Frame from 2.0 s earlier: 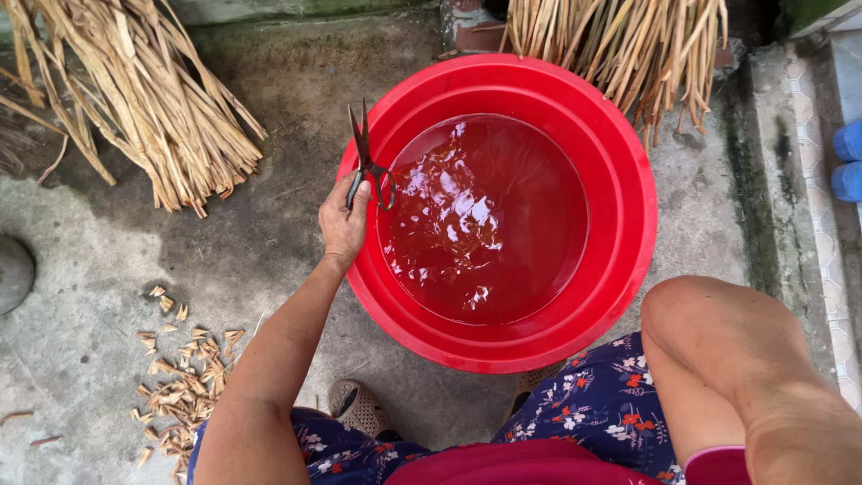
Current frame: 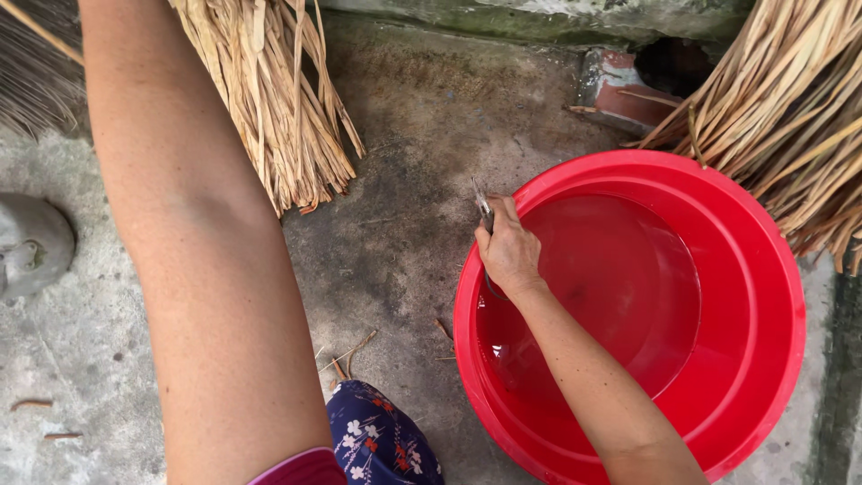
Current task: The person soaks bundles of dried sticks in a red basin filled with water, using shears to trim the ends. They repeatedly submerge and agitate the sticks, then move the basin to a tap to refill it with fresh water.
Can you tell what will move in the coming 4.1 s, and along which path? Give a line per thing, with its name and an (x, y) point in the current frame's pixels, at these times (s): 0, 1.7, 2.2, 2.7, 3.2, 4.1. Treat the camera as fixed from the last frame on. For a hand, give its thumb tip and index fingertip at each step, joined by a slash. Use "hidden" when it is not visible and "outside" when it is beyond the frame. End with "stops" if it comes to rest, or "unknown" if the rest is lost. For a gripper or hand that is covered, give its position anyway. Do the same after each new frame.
metal shears: (485, 216) (802, 372) (750, 304) (736, 289) (775, 324) (781, 301)
tied bundle of dried stalks: hidden (486, 244) (486, 241) (482, 248) (483, 260) (536, 280)
right hand: (480, 226)/(488, 203) (712, 345)/(714, 292) (723, 281)/(720, 256) (705, 269)/(699, 244) (739, 272)/(728, 267) (753, 264)/(748, 255)

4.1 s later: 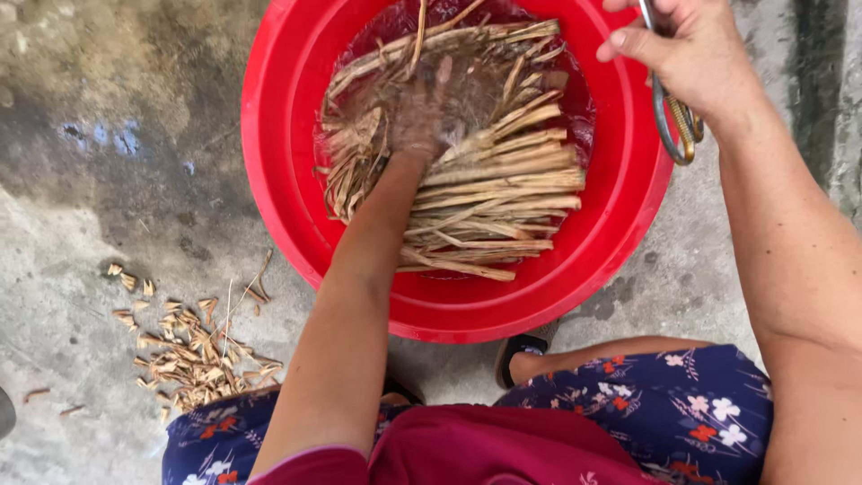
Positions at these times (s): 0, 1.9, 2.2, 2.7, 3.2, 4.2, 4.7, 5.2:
metal shears: (663, 74) (627, 109) (630, 111) (648, 82) (767, 178) (807, 175) stops
tied bundle of dried stalks: (451, 155) (83, 28) outside outside stops
left hand: (420, 116)/(443, 51) outside unknown
right hand: (620, 36)/(611, 25) (598, 90)/(582, 75) (602, 92)/(585, 76) (630, 31)/(618, 17) (839, 120)/(823, 134) (836, 153)/outside unknown

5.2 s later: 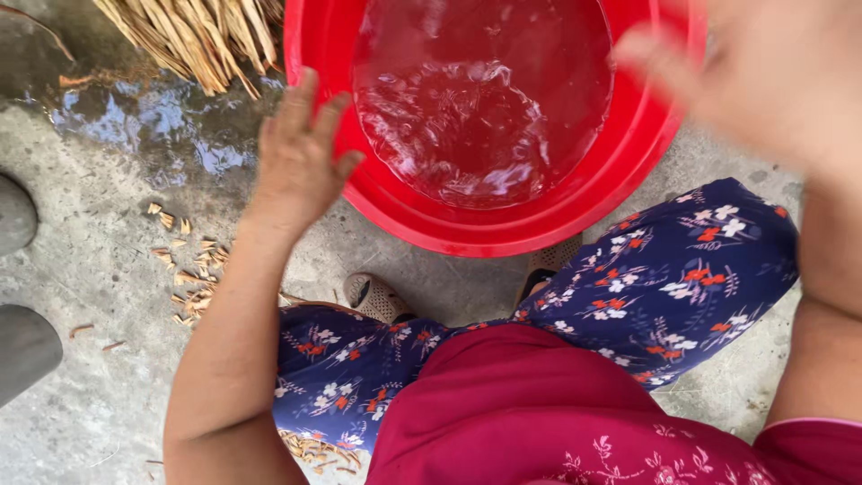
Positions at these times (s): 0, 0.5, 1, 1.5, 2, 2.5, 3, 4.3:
left hand: (363, 161)/(346, 97) (390, 191)/(382, 112) (391, 159)/(373, 83) (442, 187)/(430, 125) (345, 414)/(174, 270) unknown

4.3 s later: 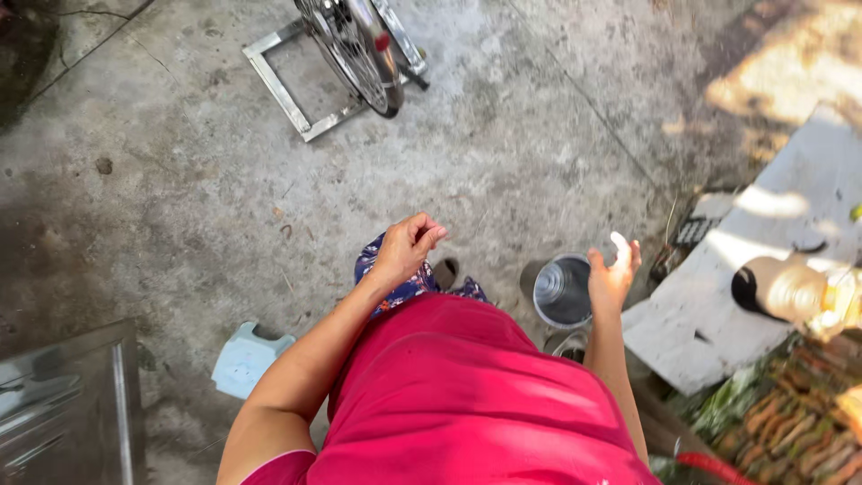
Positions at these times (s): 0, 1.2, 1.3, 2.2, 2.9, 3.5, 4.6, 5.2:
left hand: (442, 232)/(434, 238) outside outside outside outside outside outside outside
right hand: (587, 249)/(612, 233) outside outside outside outside outside outside outside

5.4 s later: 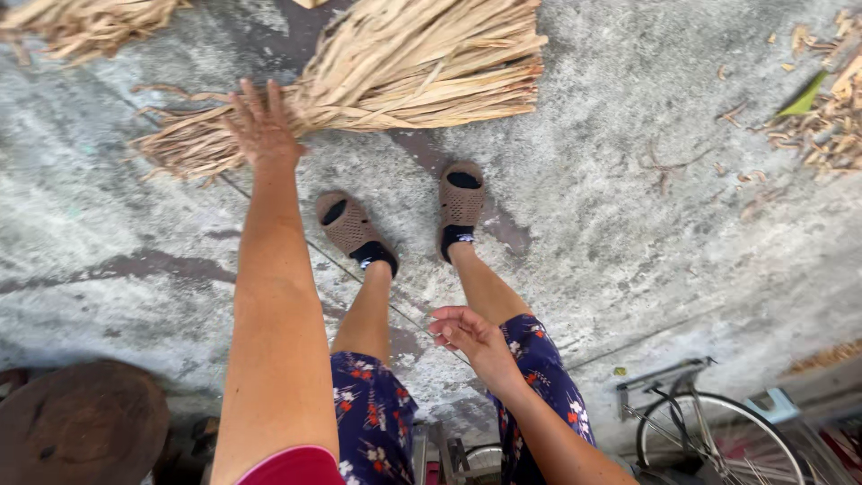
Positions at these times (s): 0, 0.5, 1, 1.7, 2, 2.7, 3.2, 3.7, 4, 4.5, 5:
tied bundle of dried stalks: (370, 81) (436, 163) (322, 356) outside outside outside outside outside outside outside outside
left hand: (316, 148)/(267, 60) (388, 246)/(354, 206) (291, 401)/(226, 357) outside outside outside outside outside outside outside outside
right hand: (447, 328)/(437, 319) (458, 327)/(448, 314) (665, 363)/(657, 338) outside outside outside outside outside outside outside outside

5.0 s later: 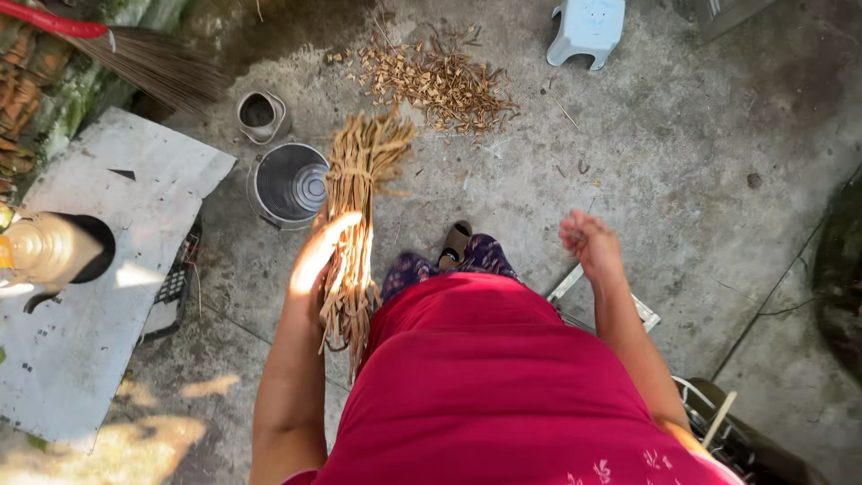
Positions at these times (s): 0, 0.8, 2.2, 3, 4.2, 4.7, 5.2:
tied bundle of dried stalks: (353, 222) outside outside outside outside outside outside
left hand: (354, 217)/(349, 192) outside outside outside outside outside outside
right hand: (579, 215)/(572, 208) (597, 31)/(587, 32) outside outside outside outside outside

